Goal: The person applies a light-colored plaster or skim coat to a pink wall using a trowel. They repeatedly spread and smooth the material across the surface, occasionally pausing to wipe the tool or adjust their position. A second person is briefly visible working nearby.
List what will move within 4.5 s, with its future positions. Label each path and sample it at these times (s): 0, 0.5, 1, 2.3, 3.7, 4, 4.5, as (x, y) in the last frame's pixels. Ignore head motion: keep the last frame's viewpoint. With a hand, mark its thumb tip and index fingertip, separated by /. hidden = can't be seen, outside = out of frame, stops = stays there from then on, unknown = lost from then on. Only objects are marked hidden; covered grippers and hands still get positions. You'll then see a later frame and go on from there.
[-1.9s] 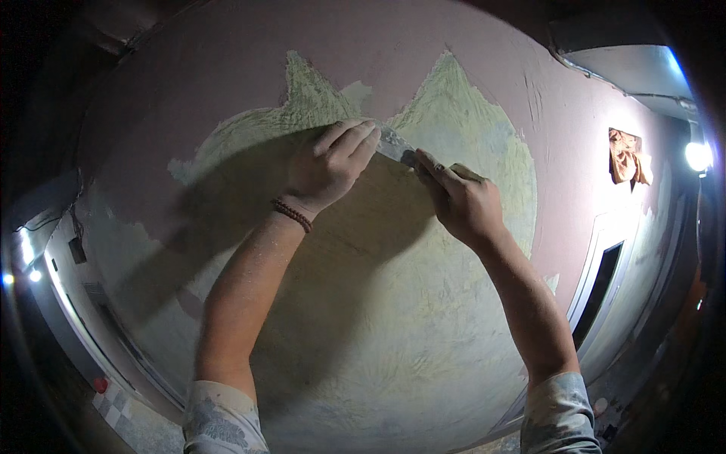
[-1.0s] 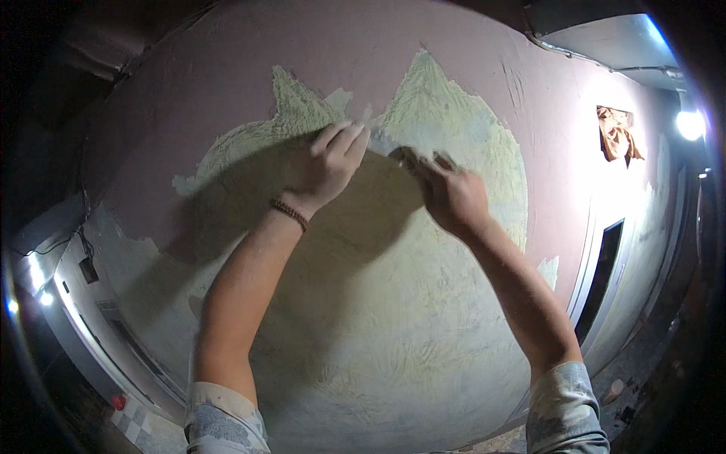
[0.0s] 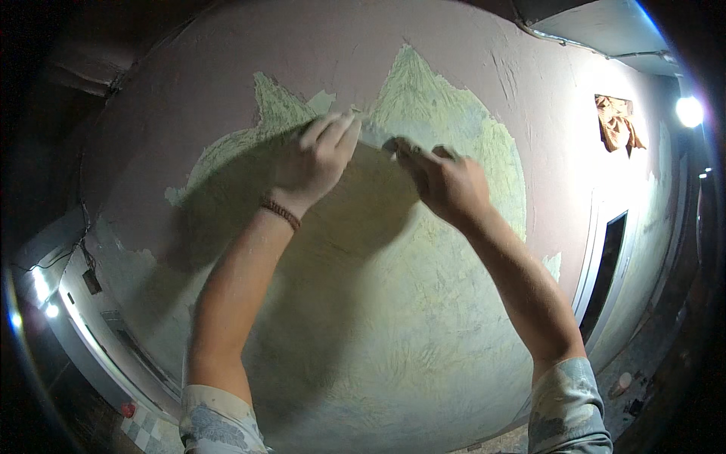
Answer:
metal putty knife with dark handle: (389, 144) (395, 135) (401, 140) (410, 109) (423, 80) (427, 85) (426, 63)
left hand: (347, 136)/(354, 124) (349, 128)/(356, 114) (360, 126)/(370, 112) (368, 93)/(373, 83) (379, 73)/(385, 62) (384, 64)/(388, 57) (386, 50)/(388, 48)
right hand: (410, 161)/(396, 140) (413, 158)/(404, 142) (420, 153)/(409, 137) (427, 124)/(423, 114) (440, 90)/(430, 78) (443, 93)/(434, 80) (443, 82)/(438, 70)

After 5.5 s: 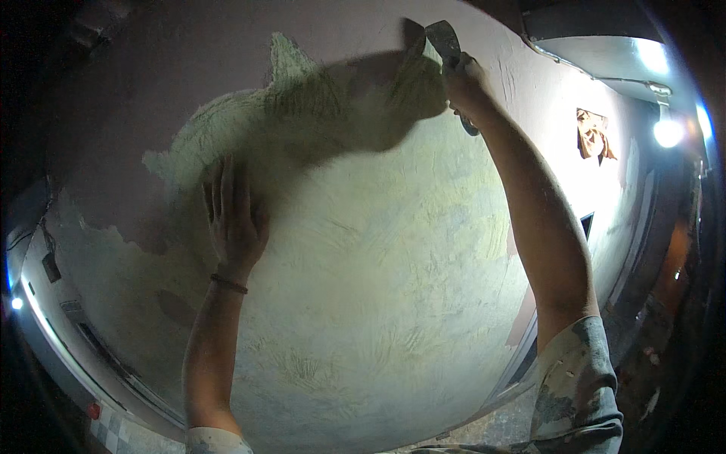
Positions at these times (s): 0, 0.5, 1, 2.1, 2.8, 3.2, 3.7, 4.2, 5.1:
metal putty knife with dark handle: (453, 62) (434, 83) (422, 100) (374, 146) (365, 133) (371, 123) (379, 100) (387, 114) (395, 116)
left hand: (256, 196)/(241, 160) (329, 158)/(311, 113) (333, 155)/(318, 111) (356, 127)/(361, 143) (373, 113)/(359, 130) (363, 104)/(362, 120) (383, 85)/(375, 112) (382, 97)/(380, 117) (390, 98)/(392, 102)
right hand: (446, 59)/(444, 68) (437, 86)/(438, 90) (422, 102)/(426, 110) (386, 182)/(379, 150) (375, 162)/(371, 142) (383, 158)/(378, 140) (392, 140)/(386, 124) (402, 142)/(394, 130) (413, 138)/(400, 126)

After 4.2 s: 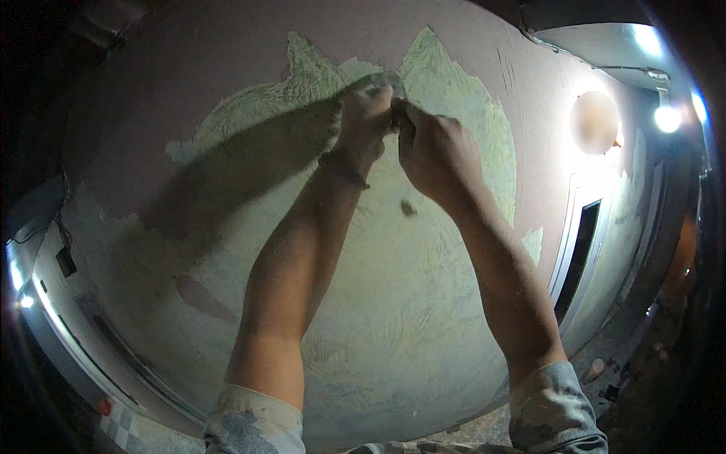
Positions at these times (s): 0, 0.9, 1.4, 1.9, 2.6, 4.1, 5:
metal putty knife with dark handle: (396, 103) (403, 105) (408, 93) (414, 101) (422, 90) (497, 314) (502, 116)
left hand: (391, 88)/(389, 107) (398, 89)/(400, 93) (399, 84)/(405, 93) (406, 81)/(408, 85) (413, 80)/(414, 86) (321, 73)/(303, 34) (400, 111)/(384, 64)
right hand: (410, 127)/(402, 118) (420, 124)/(408, 114) (424, 113)/(415, 108) (428, 109)/(420, 112) (439, 102)/(432, 108) (496, 333)/(502, 314) (512, 133)/(508, 117)

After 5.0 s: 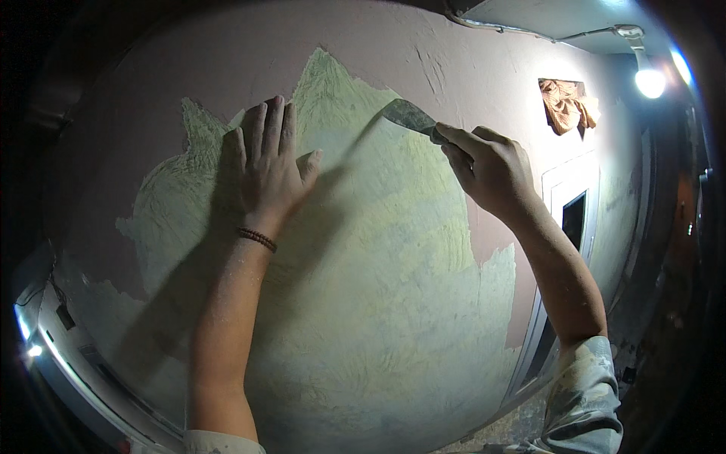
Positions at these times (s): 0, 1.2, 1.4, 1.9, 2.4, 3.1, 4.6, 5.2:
metal putty knife with dark handle: (431, 128) (422, 112) (417, 106) (420, 109) (424, 114) (415, 114) (401, 117) (403, 118)
left hand: (315, 149)/(287, 102) (324, 148)/(292, 105) (324, 147)/(291, 104) (323, 145)/(300, 105) (329, 148)/(309, 105) (337, 147)/(323, 103) stops
right hand: (446, 147)/(440, 127) (441, 127)/(435, 113) (439, 123)/(433, 110) (434, 118)/(427, 109) (429, 121)/(425, 107) (424, 120)/(416, 108) (413, 132)/(403, 114) (414, 131)/(406, 114)

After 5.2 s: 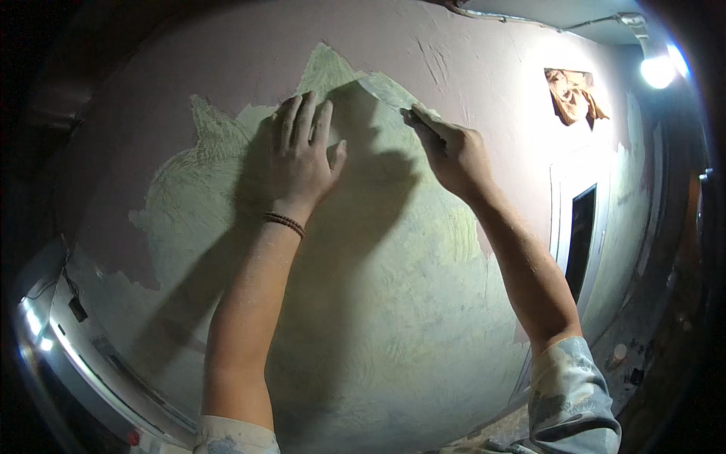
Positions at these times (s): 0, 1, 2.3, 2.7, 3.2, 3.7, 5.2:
metal putty knife with dark handle: (405, 108) (398, 104) (384, 101) (388, 94) (386, 111) (384, 81) (377, 91)
left hand: (340, 139)/(326, 100) (342, 138)/(325, 103) (328, 133)/(325, 105) (320, 135)/(328, 108) (320, 135)/(326, 108) (328, 141)/(328, 106) (319, 143)/(328, 112)
right hand: (416, 120)/(409, 104) (412, 122)/(403, 109) (400, 121)/(394, 107) (404, 114)/(395, 104) (401, 115)/(391, 100) (401, 102)/(392, 88) (393, 111)/(390, 97)

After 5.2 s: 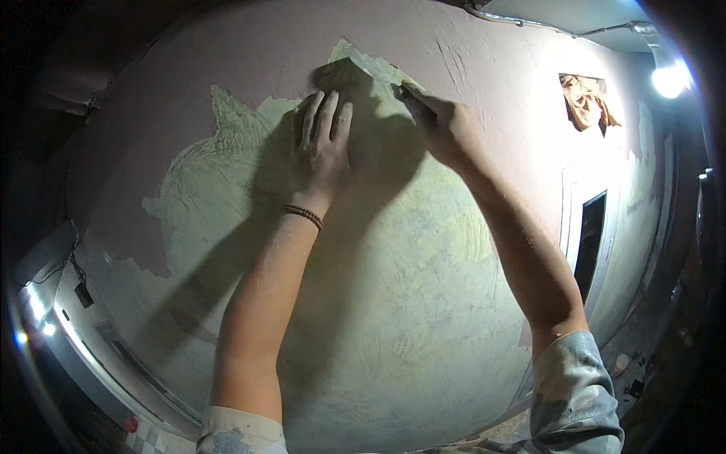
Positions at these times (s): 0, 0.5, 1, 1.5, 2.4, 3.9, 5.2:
metal putty knife with dark handle: (396, 85) (404, 82) (415, 169) (513, 438) hidden (262, 350) (254, 345)
left hand: (337, 133)/(347, 104) (335, 128)/(347, 96) (353, 144)/(337, 102) (304, 298)/(273, 275) (260, 334)/(233, 335) (252, 346)/(267, 350) (246, 337)/(262, 347)
right hand: (411, 105)/(408, 91) (416, 103)/(412, 92) (426, 195)/(425, 172) (510, 434)/(512, 432) (487, 434)/(490, 431) (274, 372)/(272, 366) (260, 368)/(259, 353)

